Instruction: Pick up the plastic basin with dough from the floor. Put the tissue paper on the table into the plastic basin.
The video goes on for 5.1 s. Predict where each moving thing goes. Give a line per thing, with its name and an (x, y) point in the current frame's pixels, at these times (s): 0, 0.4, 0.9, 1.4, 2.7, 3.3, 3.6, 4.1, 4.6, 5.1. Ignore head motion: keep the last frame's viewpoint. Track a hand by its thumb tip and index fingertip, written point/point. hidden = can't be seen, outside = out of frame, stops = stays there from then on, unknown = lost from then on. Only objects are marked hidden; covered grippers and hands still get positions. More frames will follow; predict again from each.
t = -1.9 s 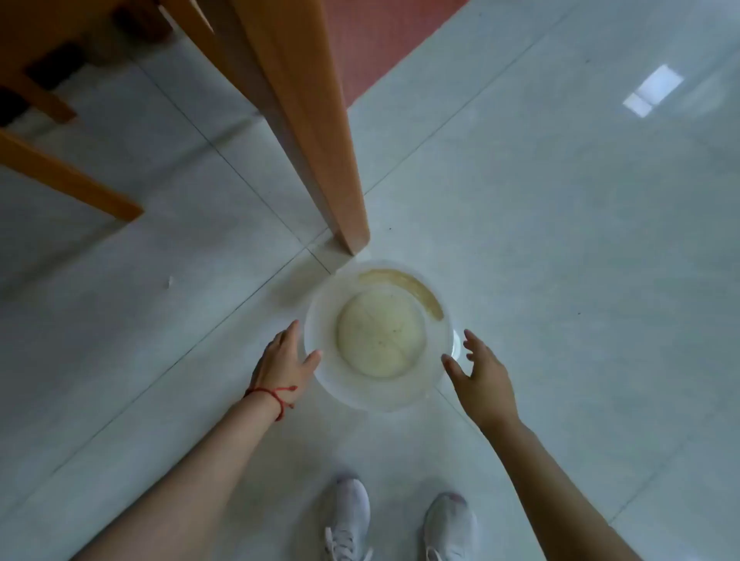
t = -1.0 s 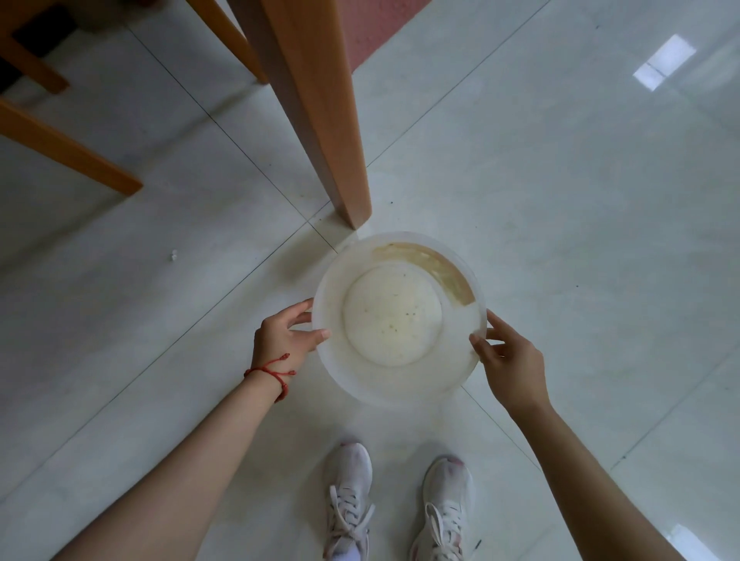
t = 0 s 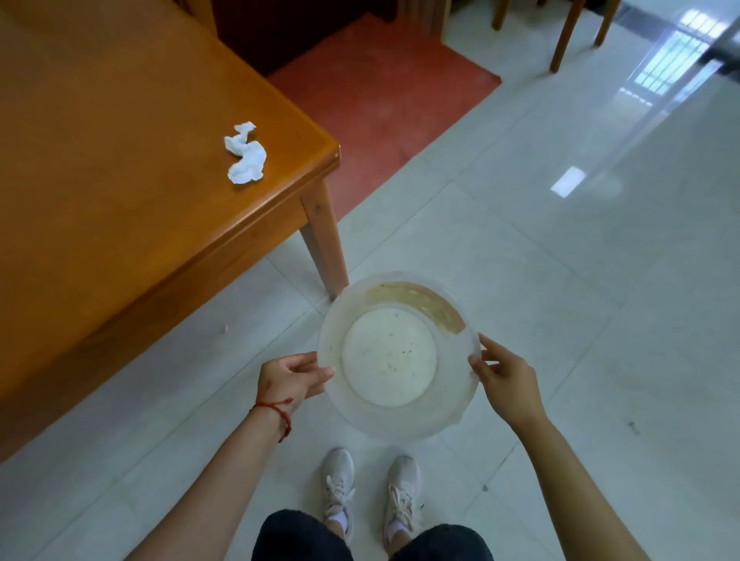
translucent plastic basin: (398, 356) (394, 370) (358, 348) (334, 319) (345, 247) (344, 248) (342, 244) (342, 249) (364, 253) (441, 235)
long twisted white tissue: (246, 155) (246, 155) (246, 155) (246, 155) (246, 155) (246, 155) (246, 166) (283, 164) (359, 252) (439, 233)
left hand: (332, 373)/(322, 356) (308, 391)/(293, 368) (261, 377)/(245, 361) (256, 365)/(239, 361) (304, 314)/(284, 317) (309, 318)/(288, 324) (308, 317)/(287, 316) (303, 321)/(282, 321) (309, 318)/(288, 314) (371, 276)/(355, 270)
right hand: (470, 355)/(470, 333) (491, 360)/(488, 331) (459, 317)/(460, 290) (413, 270)/(413, 251) (387, 181)/(375, 173) (251, 135)/(232, 115) (246, 168)/(218, 150) (279, 179)/(258, 163) (385, 167)/(373, 135) (513, 181)/(504, 173)

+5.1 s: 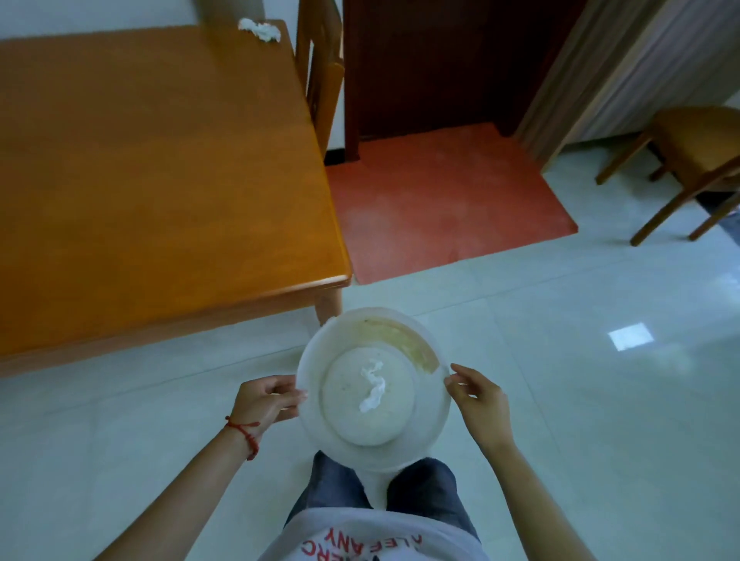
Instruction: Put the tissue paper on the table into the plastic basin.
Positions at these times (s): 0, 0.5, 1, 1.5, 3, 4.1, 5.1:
translucent plastic basin: (373, 390) (503, 408) (570, 392) (542, 284) (444, 60) (381, 8) (347, 15)
long twisted white tissue: (373, 387) (501, 403) (567, 389) (541, 283) (444, 62) (381, 9) (347, 19)
left hand: (308, 393)/(303, 380) (436, 388)/(422, 370) (505, 369)/(495, 357) (487, 274)/(478, 267) (411, 65)/(403, 64) (370, 27)/(365, 27) (355, 30)/(350, 42)
right hand: (448, 379)/(449, 367) (589, 424)/(585, 410) (658, 408)/(651, 397) (614, 285)/(609, 279) (479, 47)/(475, 41) outside outside

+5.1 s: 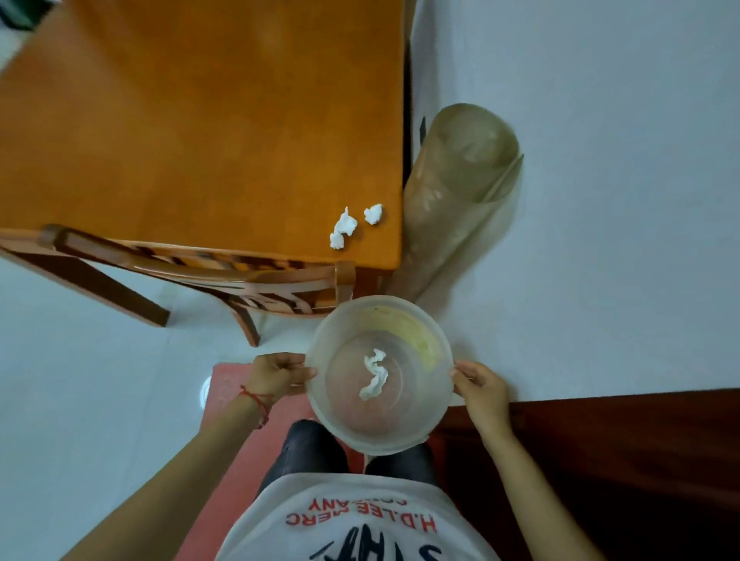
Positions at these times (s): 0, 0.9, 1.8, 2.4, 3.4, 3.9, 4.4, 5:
translucent plastic basin: (379, 375) (365, 372) (362, 372) (358, 371) (361, 372) (360, 371) (355, 372) (339, 398)
long twisted white tissue: (376, 375) (361, 367) (356, 363) (360, 366) (356, 358) (357, 361) (356, 367) (340, 394)
crumpled white tissue: (342, 228) (342, 228) (346, 237) (381, 336) (325, 372) (326, 374) (325, 380) (306, 408)
small white tissue ball: (373, 214) (373, 214) (373, 214) (373, 214) (373, 214) (380, 234) (376, 325) (356, 436)
left hand: (316, 371)/(310, 361) (300, 378)/(295, 369) (295, 381)/(291, 368) (295, 380)/(291, 369) (294, 384)/(290, 371) (295, 383)/(292, 372) (292, 385)/(288, 374) (268, 410)/(266, 399)
right hand: (451, 371)/(452, 364) (395, 261)/(403, 245) (348, 241)/(345, 233) (382, 354)/(382, 330) (360, 219)/(368, 198) (373, 235)/(373, 224) (366, 334)/(369, 311) (409, 367)/(415, 349)

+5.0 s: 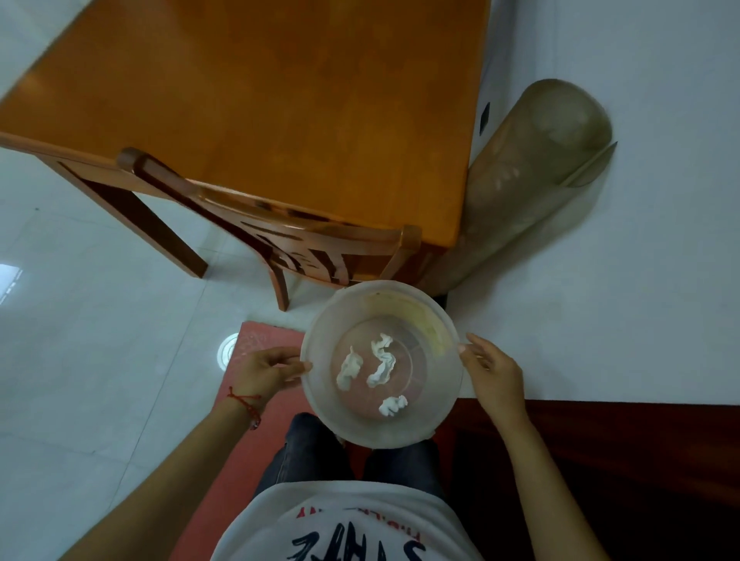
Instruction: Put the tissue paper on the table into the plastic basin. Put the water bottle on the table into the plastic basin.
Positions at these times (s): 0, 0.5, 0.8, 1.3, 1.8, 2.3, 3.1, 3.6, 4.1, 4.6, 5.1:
translucent plastic basin: (382, 364) (353, 405) (302, 445) (132, 543) outside outside outside outside outside outside outside
long twisted white tissue: (383, 361) (355, 399) (300, 440) (129, 540) outside outside outside outside outside outside outside
crumpled white tissue: (348, 369) (322, 420) (272, 476) outside outside outside outside outside outside outside outside
small white tissue ball: (393, 405) (372, 446) (331, 483) outside outside outside outside outside outside outside outside
left hand: (311, 363)/(310, 353) (281, 428)/(275, 416) (230, 500)/(216, 485) outside outside outside outside outside outside outside outside
right hand: (457, 346)/(464, 330) (423, 366)/(419, 352) (361, 382)/(354, 368) (173, 446)/(165, 433) (14, 452)/(7, 447) outside outside outside outside outside outside

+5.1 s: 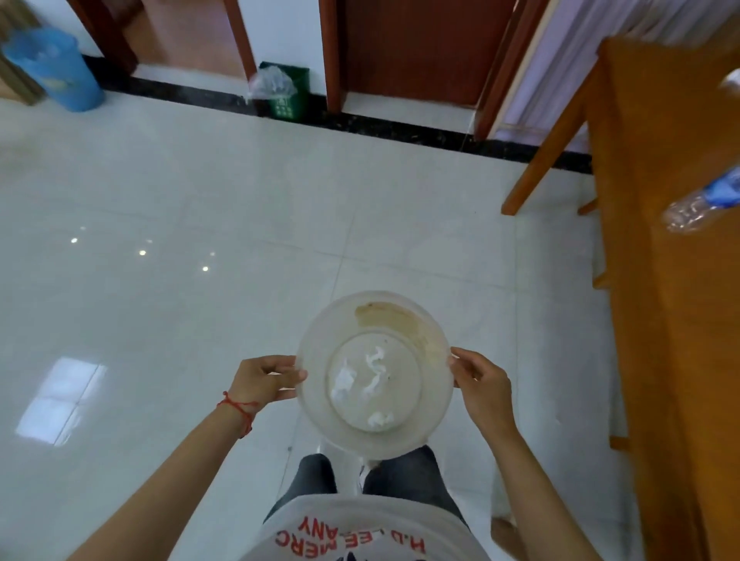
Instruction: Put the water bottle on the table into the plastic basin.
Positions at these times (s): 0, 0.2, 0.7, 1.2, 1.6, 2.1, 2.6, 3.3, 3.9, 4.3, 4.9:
translucent plastic basin: (373, 375) (398, 318) (419, 212) (452, 169) (502, 183) (555, 206) (575, 195) (580, 203) (585, 198) (583, 196) (573, 198)
long twisted white tissue: (375, 371) (399, 315) (418, 211) (454, 168) (503, 183) (555, 208) (574, 194) (579, 202) (584, 198) (582, 197) hidden
crumpled white tissue: (342, 381) (368, 320) (392, 208) (428, 161) (483, 170) (535, 190) (560, 177) (564, 184) (569, 181) (567, 180) (556, 182)
small white tissue ball: (379, 419) (403, 358) (414, 241) (439, 191) (482, 201) (527, 220) (546, 201) (549, 207) (556, 204) (554, 203) hidden
clear water bottle with blue label: (717, 194) (717, 194) (717, 194) (717, 194) (717, 194) (717, 194) (717, 194) (717, 194) (738, 192) (733, 167) (571, 224)
left hand: (306, 373)/(304, 362) (335, 313)/(333, 304) (369, 198)/(367, 194) (410, 144)/(407, 145) (466, 151)/(466, 150) (527, 168)/(530, 169) (558, 159)/(565, 158) (567, 161)/(570, 166) (568, 160)/(575, 161) (566, 160)/(574, 160) (551, 161)/(559, 160)
right hand: (451, 357)/(447, 348) (472, 307)/(468, 300) (483, 215)/(482, 211) (512, 182)/(511, 180) (561, 208)/(560, 209) (612, 244)/(608, 246) (617, 236)/(615, 239) (658, 224)/(662, 240) outside outside (603, 181)/(634, 193)

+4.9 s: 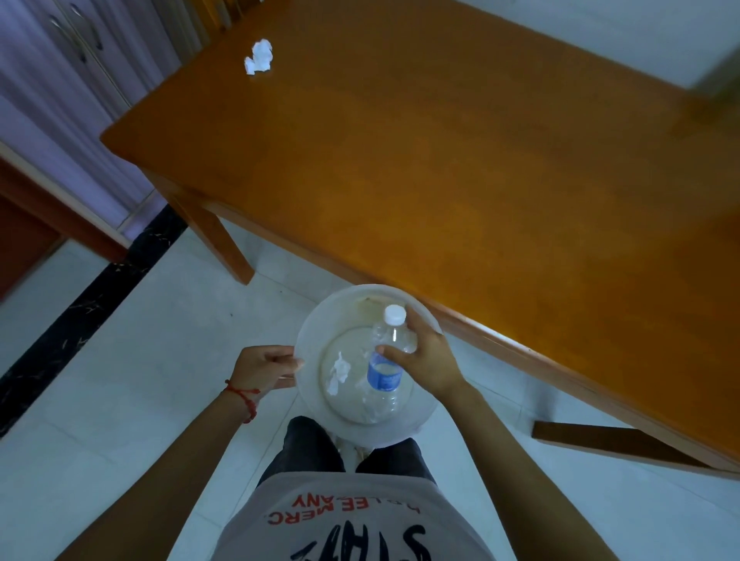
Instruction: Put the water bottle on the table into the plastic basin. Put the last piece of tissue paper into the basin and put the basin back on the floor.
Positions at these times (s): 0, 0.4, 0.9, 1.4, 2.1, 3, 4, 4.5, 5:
translucent plastic basin: (370, 367) (353, 372) (266, 384) (93, 410) outside outside (47, 71) (99, 41) (124, 42)
crumpled white tissue: (338, 374) (322, 385) (239, 403) (59, 446) outside outside (22, 66) (81, 32) (114, 30)
clear water bottle with blue label: (387, 364) (354, 361) (275, 369) (108, 401) outside outside (68, 84) (117, 57) (141, 60)
left hand: (302, 362)/(305, 351) (284, 383)/(281, 368) (192, 420)/(189, 409) (14, 476)/(19, 467) outside outside (1, 52)/(16, 59) (73, 17)/(88, 24) (114, 12)/(127, 20)
right hand: (377, 345)/(397, 306) (398, 335)/(414, 305) (316, 328)/(315, 317) (138, 334)/(137, 322) (8, 230)/(7, 223) outside (94, 64)/(103, 67) (134, 47)/(141, 47) (150, 58)/(160, 61)

